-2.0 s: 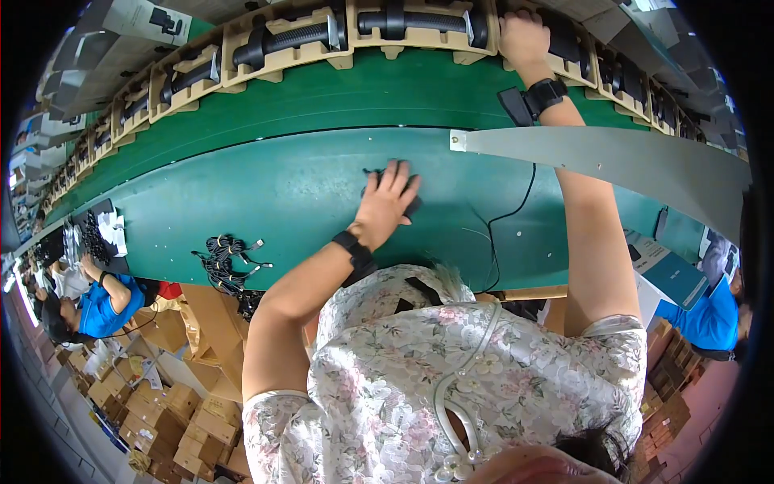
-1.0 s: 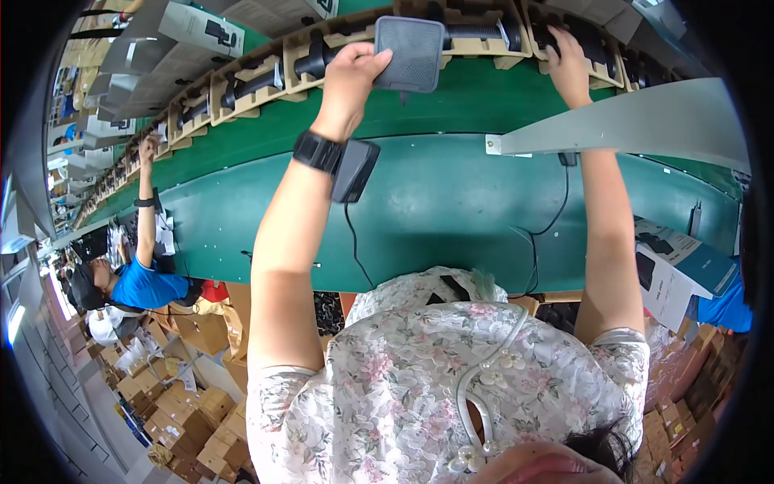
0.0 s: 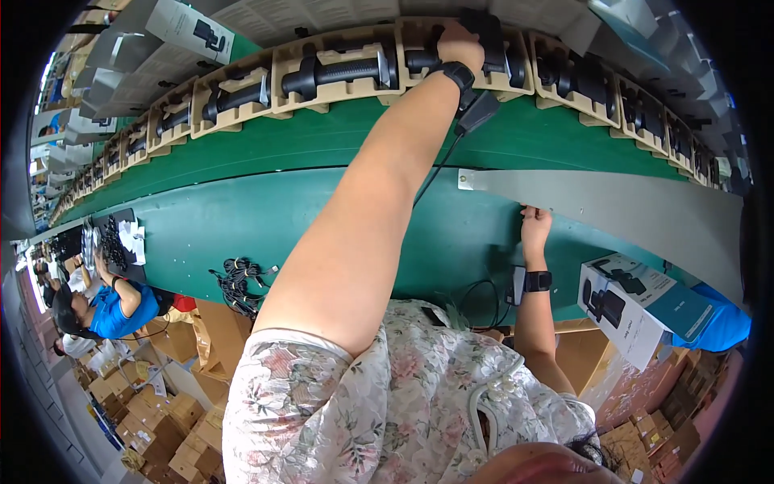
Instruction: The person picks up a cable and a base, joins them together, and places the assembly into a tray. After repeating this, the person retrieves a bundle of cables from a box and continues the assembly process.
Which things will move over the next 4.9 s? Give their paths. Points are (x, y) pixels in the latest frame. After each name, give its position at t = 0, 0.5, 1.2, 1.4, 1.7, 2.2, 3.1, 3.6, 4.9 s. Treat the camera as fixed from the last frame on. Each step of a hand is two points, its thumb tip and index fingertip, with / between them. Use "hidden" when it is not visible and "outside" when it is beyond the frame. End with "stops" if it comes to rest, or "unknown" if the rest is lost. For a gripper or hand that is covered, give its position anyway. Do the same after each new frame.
bunch of coiled black cables: (241, 284) (241, 284) (306, 222) (345, 217) (338, 234) hidden hidden hidden hidden
coiled black cable: hidden hidden hidden hidden (391, 201) (433, 159) (552, 100) hidden hidden
left hand: (480, 37)/(456, 27) (452, 129)/(437, 112) (312, 230)/(294, 214) (355, 218)/(350, 201) (356, 218)/(356, 200) (391, 189)/(390, 173) (389, 175)/(380, 161) (361, 225)/(365, 209) (351, 234)/(356, 217)
right hand: (530, 204)/(524, 206) (530, 201)/(524, 193) (454, 193)/(446, 187) (407, 196)/(402, 183) (400, 198)/(397, 186) (435, 182)/(436, 173) (554, 107)/(554, 97) (596, 62)/(594, 53) (603, 68)/(613, 67)

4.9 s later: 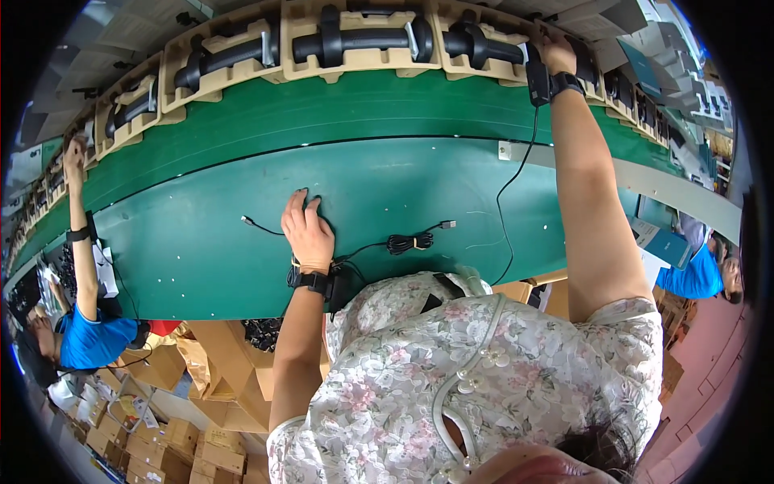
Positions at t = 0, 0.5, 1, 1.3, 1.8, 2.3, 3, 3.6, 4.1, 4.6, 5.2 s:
coiled black cable: (410, 242) (410, 242) (387, 219) (397, 187) (394, 238) (478, 52) hidden hidden hidden hidden hidden
stack of black square bases: hidden hidden hidden hidden hidden hidden hidden hidden hidden (516, 300) (475, 274)
left hand: (313, 217)/(316, 201) (319, 211)/(321, 196) (351, 199)/(344, 184) (367, 195)/(362, 190) (394, 194)/(400, 207) (319, 189)/(316, 180) (328, 216)/(330, 202) (320, 222)/(320, 210) (307, 209)/(308, 197) (436, 228)/(450, 221) (497, 245)/(507, 234)
right hand: (538, 34)/(548, 33) (541, 32)/(543, 32) (397, 216)/(398, 197) (402, 180)/(404, 177) (398, 221)/(384, 196) (478, 43)/(488, 41) (479, 21)/(492, 11) (476, 35)/(478, 25) (459, 226)/(454, 210) (531, 307)/(536, 300) (483, 282)/(495, 275)

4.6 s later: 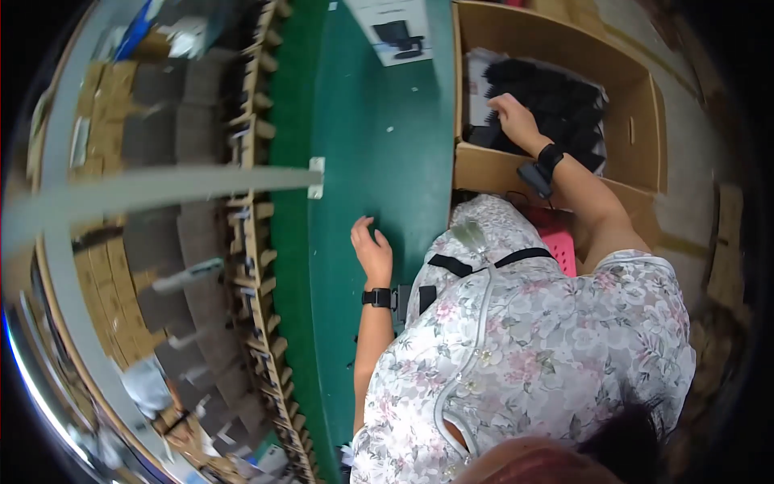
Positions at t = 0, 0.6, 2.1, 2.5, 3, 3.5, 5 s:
stack of black square bases: (486, 131) (487, 150) (352, 241) (353, 240) (365, 252) (376, 273) (372, 309)
black square base: hidden hidden hidden hidden (328, 149) (228, 103) (232, 95)
left hand: (377, 232)/(371, 220) (408, 164)/(401, 149) (345, 237)/(329, 228) (344, 241)/(329, 242) (358, 256)/(326, 264) (359, 280)/(330, 294) (362, 307)/(349, 326)
right hand: (498, 109)/(488, 103) (497, 145)/(491, 128) (362, 240)/(348, 217) (346, 229)/(335, 211) (335, 145)/(342, 142) (236, 92)/(239, 83) (237, 99)/(232, 70)

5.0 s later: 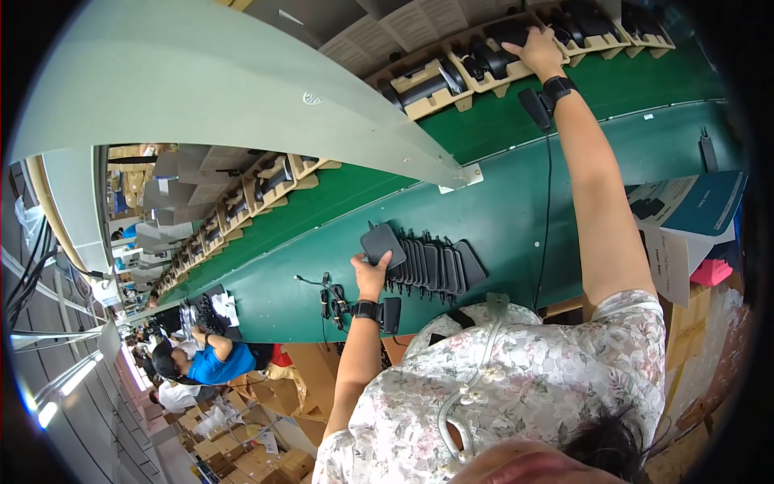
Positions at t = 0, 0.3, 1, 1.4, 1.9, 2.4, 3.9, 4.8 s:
coiled black cable: (325, 302) (325, 302) (325, 302) (325, 302) (325, 302) (316, 305) (434, 277) hidden
black square base: (382, 244) (367, 252) (449, 252) (491, 83) hidden hidden hidden hidden
left hand: (388, 254)/(360, 253) (361, 257)/(354, 258) (438, 248)/(438, 228) (397, 244)/(385, 225) (385, 266)/(367, 249) (327, 293)/(315, 291) (453, 258)/(465, 260) (404, 290)/(407, 285)
right hand: (511, 41)/(529, 26) (521, 40)/(535, 26) (467, 231)/(464, 211) (501, 85)/(503, 72) (453, 60)/(458, 47) (518, 116)/(523, 108) (461, 273)/(447, 250) (458, 59)/(461, 54)

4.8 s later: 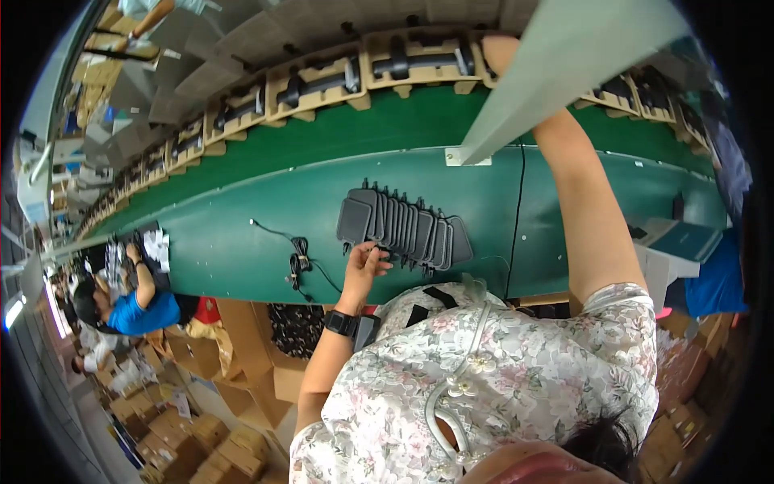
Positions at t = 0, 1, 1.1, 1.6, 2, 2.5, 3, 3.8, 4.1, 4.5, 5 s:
coiled black cable: (295, 269) (295, 269) (295, 269) (295, 269) (295, 269) (295, 269) (292, 274) (284, 258) (300, 265) (331, 257) (401, 254)
black square base: (353, 221) (359, 226) (356, 219) (342, 216) (475, 201) (477, 55) hidden hidden hidden hidden hidden
left hand: (375, 250)/(376, 245) (367, 237)/(344, 226) (374, 237)/(348, 222) (348, 227)/(338, 224) (445, 221)/(442, 208) (355, 252)/(352, 243) (322, 272)/(312, 267) (297, 244)/(284, 238) (332, 232)/(330, 221) (370, 214)/(364, 198) (420, 233)/(415, 203)
right hand: (484, 48)/(488, 44) (519, 56)/(523, 46) (518, 56)/(523, 48) (536, 160)/(537, 153) (480, 209)/(479, 190) (499, 65)/(507, 54) (492, 59)/(507, 46) (479, 199)/(475, 194) (394, 218)/(387, 203) (388, 231)/(386, 232) (442, 210)/(436, 196)

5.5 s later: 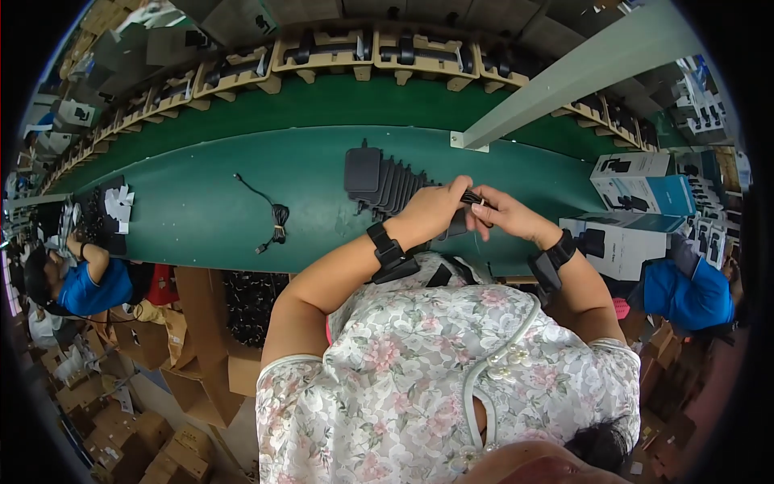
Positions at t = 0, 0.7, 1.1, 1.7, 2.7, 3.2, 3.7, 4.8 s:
coiled black cable: (473, 198) (529, 60) hidden hidden hidden hidden hidden hidden
coiled black cable: (279, 223) (279, 223) (279, 223) (279, 223) (279, 223) (279, 223) (270, 234) (442, 218)
black square base: (362, 171) (362, 171) (362, 171) (362, 171) (376, 130) (471, 59) (497, 67) hidden
left hand: (458, 210)/(466, 182) (332, 223)/(327, 209) (326, 235)/(322, 222) (334, 224)/(326, 211) (364, 141)/(362, 134) (423, 96)/(417, 68) (288, 226)/(268, 217) (440, 223)/(439, 190)
right hand: (477, 208)/(470, 205) (525, 58)/(535, 59) (522, 60)/(531, 59) (528, 61)/(532, 53) (510, 53)/(507, 42) (489, 66)/(488, 62) (507, 77)/(518, 68) (458, 188)/(445, 163)

